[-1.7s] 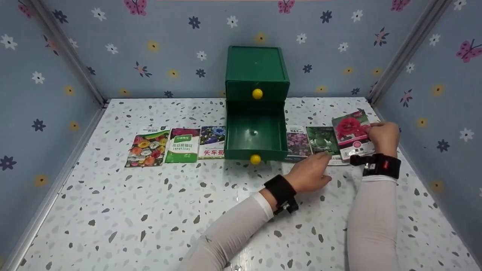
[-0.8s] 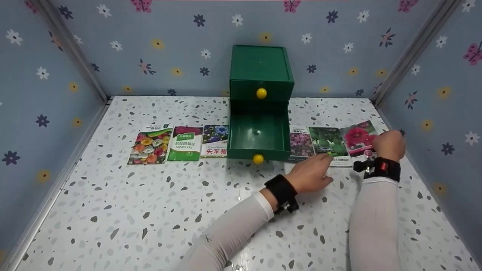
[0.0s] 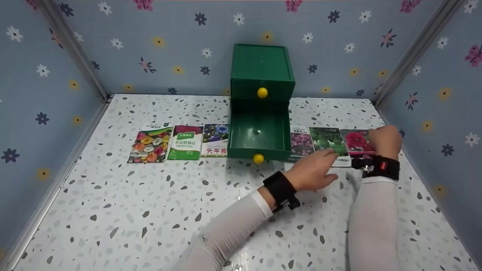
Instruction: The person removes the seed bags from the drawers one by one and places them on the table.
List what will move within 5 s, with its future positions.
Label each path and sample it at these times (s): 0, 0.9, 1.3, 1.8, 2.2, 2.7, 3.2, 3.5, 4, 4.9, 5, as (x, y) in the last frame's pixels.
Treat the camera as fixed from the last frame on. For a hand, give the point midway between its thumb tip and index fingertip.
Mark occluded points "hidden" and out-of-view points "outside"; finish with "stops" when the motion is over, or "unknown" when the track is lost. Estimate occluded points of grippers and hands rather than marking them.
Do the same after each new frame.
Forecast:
green drawer with yellow knob: (259, 135) (259, 135) (259, 135) (260, 134) (260, 134) (260, 134) (260, 129) (260, 125) (260, 119) (260, 114) (260, 114)
left hand: (332, 159) (259, 94) (240, 90) (238, 90) (238, 92) (237, 92) (235, 90) stops
right hand: (366, 132) (325, 97) (286, 109) (247, 152) (245, 163) (247, 156) (249, 147) (250, 137) (250, 125) (250, 115) (250, 115)

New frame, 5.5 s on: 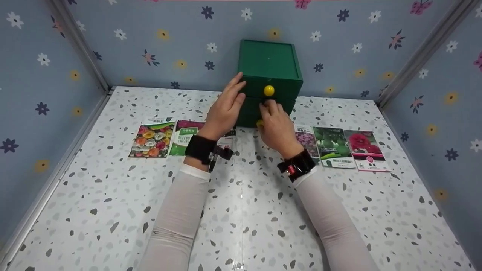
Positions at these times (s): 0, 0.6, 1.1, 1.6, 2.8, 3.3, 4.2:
green drawer with yellow knob: (260, 122) (260, 122) (261, 121) (260, 122) (261, 127) (261, 130) (262, 139)
right hand: (254, 110) (256, 109) (260, 118) (254, 122) (254, 129) (255, 136) (256, 151)

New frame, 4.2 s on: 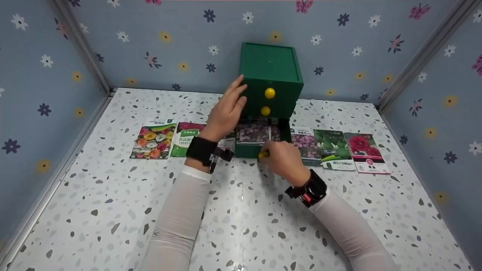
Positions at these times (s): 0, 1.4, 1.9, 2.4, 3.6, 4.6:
left hand: (241, 87) (237, 86) (236, 118) (241, 126) (246, 130) (255, 145)
right hand: (257, 153) (263, 141) (261, 137) (262, 138) (265, 137) (269, 141)

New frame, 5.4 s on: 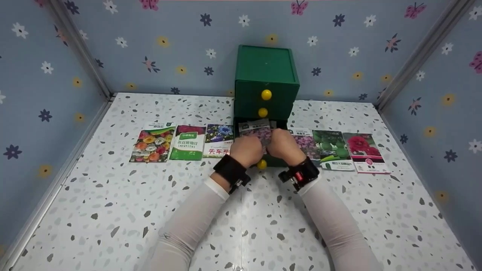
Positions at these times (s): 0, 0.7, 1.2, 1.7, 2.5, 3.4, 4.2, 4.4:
pink flower seed packet: (256, 132) (257, 133) (256, 133) (260, 136) (256, 138) (237, 145) (214, 163) (210, 168)
left hand: (252, 147) (251, 141) (253, 140) (250, 136) (237, 127) (217, 133) (195, 149) (192, 152)
right hand: (267, 144) (267, 142) (266, 143) (270, 137) (262, 138) (244, 141) (223, 158) (220, 162)

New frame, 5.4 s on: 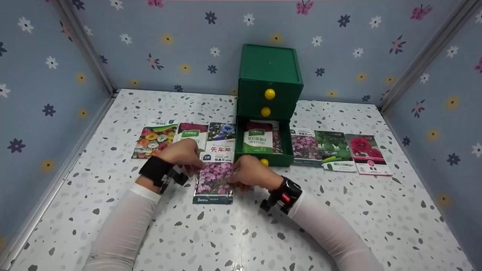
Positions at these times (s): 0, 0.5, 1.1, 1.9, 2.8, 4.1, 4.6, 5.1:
pink flower seed packet: (214, 179) (214, 180) (215, 180) (224, 184) stops
left hand: (196, 165) (196, 166) (198, 159) (223, 134) (250, 133) (251, 144) (252, 142) (250, 133)
right hand: (226, 178) (225, 180) (233, 169) (261, 132) (263, 135) (264, 141) (267, 139) (270, 135)

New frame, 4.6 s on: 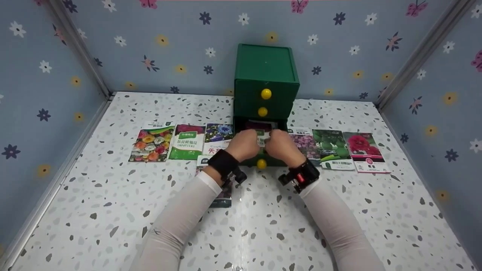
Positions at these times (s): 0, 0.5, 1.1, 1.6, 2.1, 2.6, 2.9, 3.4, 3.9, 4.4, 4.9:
green impatiens seed packet: (261, 136) (260, 137) (260, 134) (259, 135) (253, 139) (242, 146) (234, 155) (223, 169) (222, 179) (222, 184) (227, 187)
left hand: (249, 142) (247, 134) (244, 126) (241, 125) (233, 128) (222, 134) (214, 140) (204, 153) (203, 165) (203, 170) (207, 173)
right hand: (265, 139) (268, 135) (273, 133) (268, 130) (261, 138) (251, 142) (243, 149) (233, 162) (232, 170) (233, 175) (237, 179)

